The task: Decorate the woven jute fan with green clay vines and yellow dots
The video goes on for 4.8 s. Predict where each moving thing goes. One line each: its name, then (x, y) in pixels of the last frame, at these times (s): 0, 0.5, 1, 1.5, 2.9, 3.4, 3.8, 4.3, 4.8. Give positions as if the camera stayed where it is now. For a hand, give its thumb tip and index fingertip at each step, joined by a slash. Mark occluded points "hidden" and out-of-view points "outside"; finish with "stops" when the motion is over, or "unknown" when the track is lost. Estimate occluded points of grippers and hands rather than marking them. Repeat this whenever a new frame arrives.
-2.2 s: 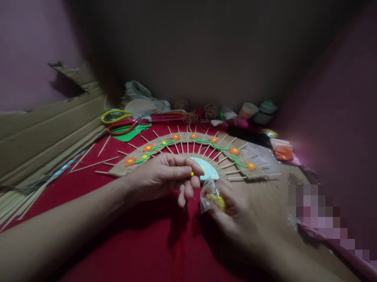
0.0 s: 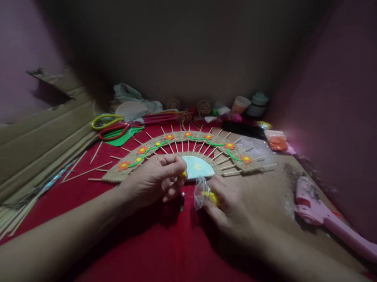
small yellow clay ball: (184, 174) (184, 163) hidden hidden hidden hidden hidden hidden hidden
left hand: (188, 166)/(183, 173) (186, 163)/(193, 163) (184, 162)/(181, 169) (183, 171)/(181, 170) (201, 130)/(201, 129) (206, 128)/(203, 128) (199, 135)/(199, 135) (198, 137)/(198, 138) (198, 140)/(196, 139)
right hand: (205, 196)/(201, 199) (203, 198)/(197, 196) (204, 197)/(198, 197) (203, 197)/(200, 199) (204, 195)/(204, 199) (204, 197)/(205, 199) (205, 197)/(204, 198) (205, 196)/(206, 200) (205, 198)/(209, 200)

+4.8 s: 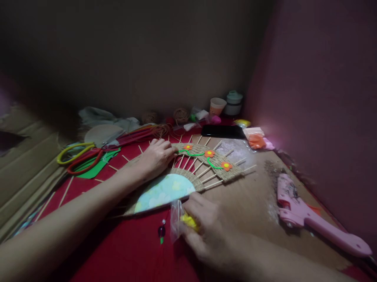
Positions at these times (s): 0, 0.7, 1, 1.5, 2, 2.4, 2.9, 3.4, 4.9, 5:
small yellow clay ball: hidden hidden hidden hidden hidden hidden (162, 199) (159, 199) (157, 199) (156, 205)
left hand: (176, 154)/(176, 153) (170, 150)/(175, 150) (170, 153)/(177, 153) (169, 213)/(176, 216) (182, 219)/(176, 233) (189, 221)/(182, 235) (166, 201)/(161, 210) (167, 199)/(164, 203) (163, 197)/(167, 194) (163, 206)/(164, 199)
right hand: (184, 226)/(187, 229) (184, 225)/(187, 230) (183, 224)/(186, 229) (183, 220)/(183, 222) (184, 220)/(189, 221) (190, 223)/(189, 222) (188, 219)/(182, 224) (186, 221)/(179, 225) stops

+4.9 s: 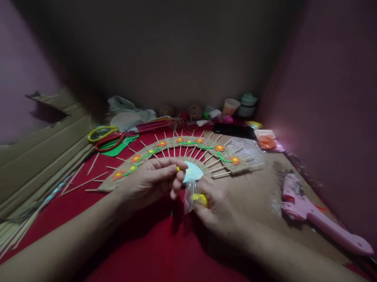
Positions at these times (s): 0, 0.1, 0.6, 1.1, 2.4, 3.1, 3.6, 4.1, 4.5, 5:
clear plastic bag of yellow clay: (196, 198) (196, 198) (194, 198) (194, 196) (191, 197) (193, 195) (199, 191) (200, 192) (200, 194) (197, 196)
small yellow clay ball: (178, 168) (176, 173) (200, 139) hidden hidden (204, 146) stops
left hand: (182, 170)/(185, 168) (181, 176)/(181, 172) (201, 139)/(201, 140) (204, 143)/(205, 142) (200, 145)/(207, 148) (195, 142)/(202, 142) (184, 184)/(192, 186) (190, 190)/(185, 202) (194, 193)/(190, 202) (191, 196)/(187, 200)
right hand: (194, 200)/(188, 201) (194, 200)/(189, 201) (194, 201)/(192, 203) (194, 202)/(197, 202) (194, 204)/(192, 201) (195, 201)/(192, 200) (194, 193)/(194, 195) (197, 194)/(199, 199) (195, 195)/(195, 199) (196, 198)/(191, 200)

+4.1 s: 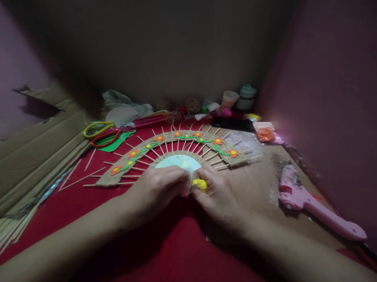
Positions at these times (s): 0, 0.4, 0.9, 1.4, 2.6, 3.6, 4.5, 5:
clear plastic bag of yellow clay: (198, 184) (198, 186) (194, 188) (195, 188) (195, 188) (196, 189) (190, 191) (185, 192)
small yellow clay ball: hidden hidden hidden (175, 170) (170, 163) (157, 213) hidden hidden
left hand: (187, 182)/(182, 194) (191, 185)/(188, 195) (188, 188)/(184, 192) (175, 169)/(175, 173) (173, 167)/(178, 160) (151, 226)/(164, 215) (216, 143)/(215, 143) (222, 147)/(222, 148)
right hand: (195, 186)/(197, 191) (193, 188)/(193, 191) (194, 190)/(189, 192) (193, 190)/(188, 192) (192, 190)/(187, 191) (190, 188)/(192, 197) (190, 194)/(188, 194) (188, 198)/(186, 193)

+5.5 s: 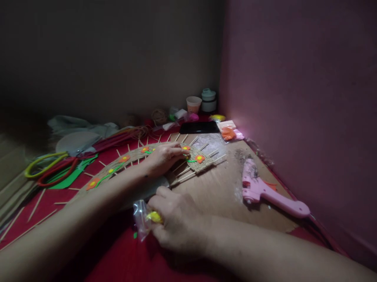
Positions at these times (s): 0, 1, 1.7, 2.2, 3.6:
clear plastic bag of yellow clay: (148, 218) (149, 218) (151, 215) (160, 204) (149, 202)
left hand: (187, 155)/(191, 156) (182, 158)/(188, 159) (166, 154)/(175, 151) (134, 203)/(132, 208) (122, 214)/(136, 214)
right hand: (152, 223)/(151, 218) (152, 223)/(152, 218) (154, 219)/(153, 218) (155, 208)/(154, 211) (140, 218)/(149, 199)

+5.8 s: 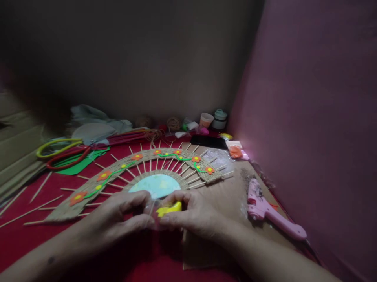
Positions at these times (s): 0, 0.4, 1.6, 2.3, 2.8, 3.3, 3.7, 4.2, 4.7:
clear plastic bag of yellow clay: (166, 210) (166, 211) (171, 215) (171, 213) (171, 212) (170, 211) (168, 211) (169, 210) (170, 206)
right hand: (156, 226)/(163, 213) (157, 227)/(165, 215) (161, 237)/(164, 213) (160, 234)/(163, 215) (157, 233)/(163, 214) (160, 227)/(163, 207) (156, 228)/(161, 209) (157, 227)/(162, 208) (159, 219)/(166, 202)

